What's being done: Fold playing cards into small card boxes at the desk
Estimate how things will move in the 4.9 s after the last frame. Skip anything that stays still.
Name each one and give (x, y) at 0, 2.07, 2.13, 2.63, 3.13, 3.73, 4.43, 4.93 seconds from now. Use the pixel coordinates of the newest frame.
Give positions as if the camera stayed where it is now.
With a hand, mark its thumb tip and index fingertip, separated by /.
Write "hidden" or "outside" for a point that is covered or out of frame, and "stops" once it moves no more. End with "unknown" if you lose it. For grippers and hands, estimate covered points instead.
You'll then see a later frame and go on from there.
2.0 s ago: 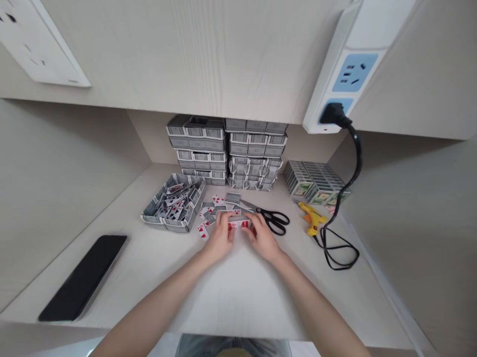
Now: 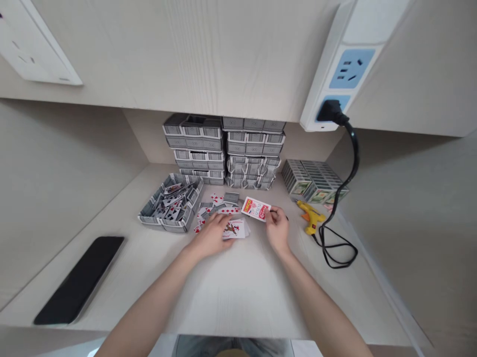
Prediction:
deck of playing cards: (234, 230) (251, 262) (251, 260) (249, 265) (244, 254) (231, 261) (220, 216) (211, 207)
red and yellow printed card: (256, 209) hidden hidden (198, 223) hidden hidden (261, 212) (252, 216)
joker playing card: (234, 229) (251, 262) (252, 260) (248, 256) (245, 253) (231, 260) (220, 215) (211, 205)
pile of cut card scraps: (222, 205) (231, 205) (234, 204) (237, 204) (239, 206) (242, 202) stops
card strip with red hearts: (198, 229) (198, 229) (198, 229) (202, 239) (225, 221) (231, 212) (239, 210) (239, 210)
left hand: (233, 239)/(238, 218) (256, 273)/(256, 251) (257, 274)/(257, 249) (255, 272)/(254, 254) (250, 270)/(253, 243) (222, 276)/(242, 254) (220, 226)/(217, 215) (215, 212)/(207, 204)
right hand: (267, 210)/(267, 210) (210, 217)/(208, 225) (218, 218)/(217, 226) (204, 236)/(206, 245) (236, 209)/(236, 214) (232, 223)/(233, 228) (255, 219)/(252, 224) (247, 221)/(247, 216)

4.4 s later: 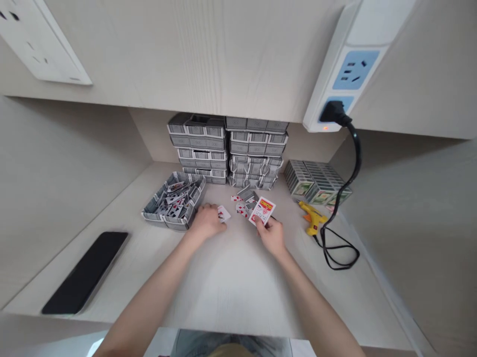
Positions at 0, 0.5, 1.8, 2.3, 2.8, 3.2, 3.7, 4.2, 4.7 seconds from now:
deck of playing cards: (221, 214) (212, 205) (214, 205) (209, 211) stops
red and yellow printed card: (262, 211) (253, 214) (280, 205) (257, 218) (254, 228) (252, 221) (246, 223) stops
joker playing card: (221, 213) (213, 204) (221, 200) (243, 211) (248, 221) (242, 217) (245, 224) stops
black scissors: (269, 216) (269, 216) (290, 213) stops
left hand: (222, 224)/(219, 213) (217, 210)/(209, 202) (223, 209)/(221, 195) (243, 222)/(246, 209) (242, 218)/(245, 209) (238, 217)/(236, 216) (243, 219)/(242, 220) (243, 219)/(240, 221) (244, 221)/(242, 218)
right hand: (256, 218)/(254, 223) (249, 219)/(248, 214) (278, 212)/(275, 207) (259, 212)/(253, 213) (253, 218)/(249, 218) (248, 226)/(250, 219) (252, 222)/(249, 219) stops

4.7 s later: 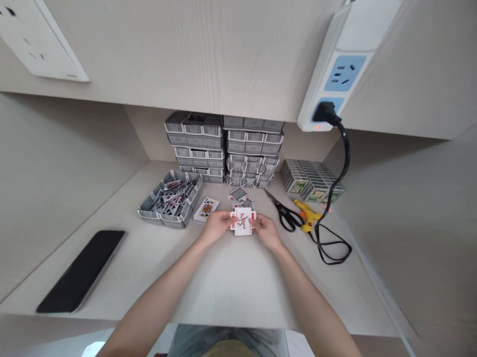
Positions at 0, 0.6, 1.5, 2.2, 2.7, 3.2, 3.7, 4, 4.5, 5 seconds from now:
left hand: (241, 219)/(240, 216) (242, 220)/(240, 217) (242, 219)/(240, 216) (242, 219)/(239, 216) (241, 217)/(239, 217) (237, 220)/(240, 219) (242, 221)/(240, 220) (242, 221)/(238, 221) (238, 215)/(235, 226) (238, 212)/(234, 229)

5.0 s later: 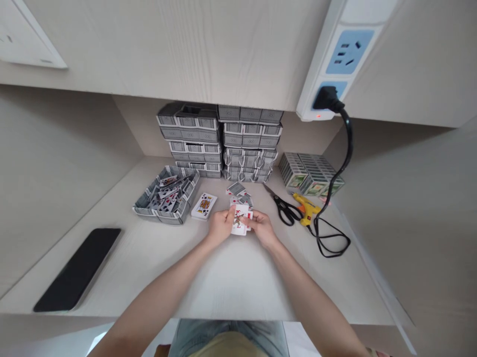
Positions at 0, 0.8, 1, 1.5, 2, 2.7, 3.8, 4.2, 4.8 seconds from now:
red and yellow printed card: (243, 219) (246, 216) (246, 214) (246, 214) (246, 211) (248, 216) (247, 217) (244, 210) (246, 208)
joker playing card: (239, 220) (242, 216) (240, 213) (244, 215) (240, 212) (244, 216) (244, 218) (239, 212) (239, 210)
left hand: (236, 208)/(232, 225) (240, 216)/(233, 226) (240, 215)/(234, 225) (246, 225)/(243, 230) (236, 214)/(237, 217) (240, 217)/(240, 219) (242, 220)/(241, 218) (238, 215)/(237, 220) (238, 214)/(238, 220)
right hand: (242, 221)/(243, 219) (247, 216)/(246, 214) (251, 214)/(245, 212) (246, 216)/(242, 214) (246, 213)/(241, 211) (249, 212)/(246, 209) (250, 212)/(248, 210) (245, 215)/(242, 218) (249, 214)/(245, 216)

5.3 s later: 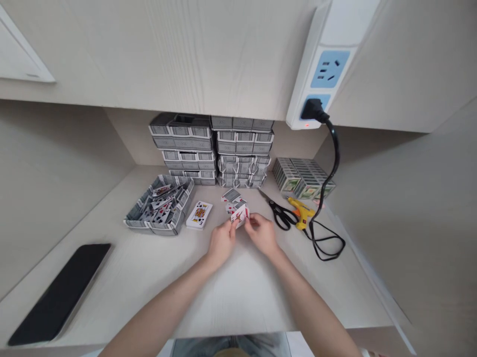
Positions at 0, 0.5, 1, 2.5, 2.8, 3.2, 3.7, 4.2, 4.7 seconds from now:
joker playing card: (239, 215) (236, 217) (242, 222) (237, 225) (237, 225) (238, 226) (237, 229) (235, 231) (235, 237)
left hand: (236, 222)/(236, 226) (237, 220)/(238, 224) (243, 222)/(247, 224) (233, 218)/(232, 211) (232, 218)/(232, 212) (232, 218)/(232, 215) (230, 219)/(231, 220) (228, 220)/(230, 222) (229, 224)/(232, 227)
right hand: (247, 221)/(244, 220) (245, 221)/(242, 222) (250, 212)/(240, 221) (245, 218)/(241, 216) (244, 218)/(241, 218) (244, 218)/(241, 217) (243, 219)/(242, 218) (244, 222)/(242, 220) (240, 221)/(232, 236)

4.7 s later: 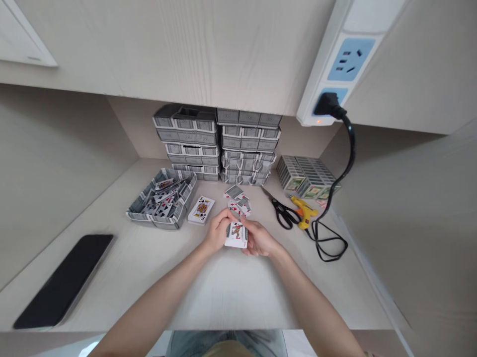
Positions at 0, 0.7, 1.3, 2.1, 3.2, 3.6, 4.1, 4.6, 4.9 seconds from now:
joker playing card: (236, 234) (237, 229) (235, 233) (235, 234) (237, 219) (240, 223) (237, 220) (241, 225) (242, 216)
left hand: (231, 221)/(234, 224) (238, 216)/(237, 219) (234, 213)/(232, 223) (238, 218)/(234, 227) (239, 219)/(234, 216) (242, 224)/(237, 219) (239, 220)/(232, 219) (242, 226)/(238, 221) (238, 215)/(241, 215)
right hand: (242, 218)/(233, 233) (241, 221)/(235, 225) (240, 221)/(238, 236) (241, 222)/(238, 228) (246, 215)/(245, 218) (247, 216)/(245, 217) (247, 215)/(249, 219) (244, 217)/(243, 220) (249, 213)/(250, 217)

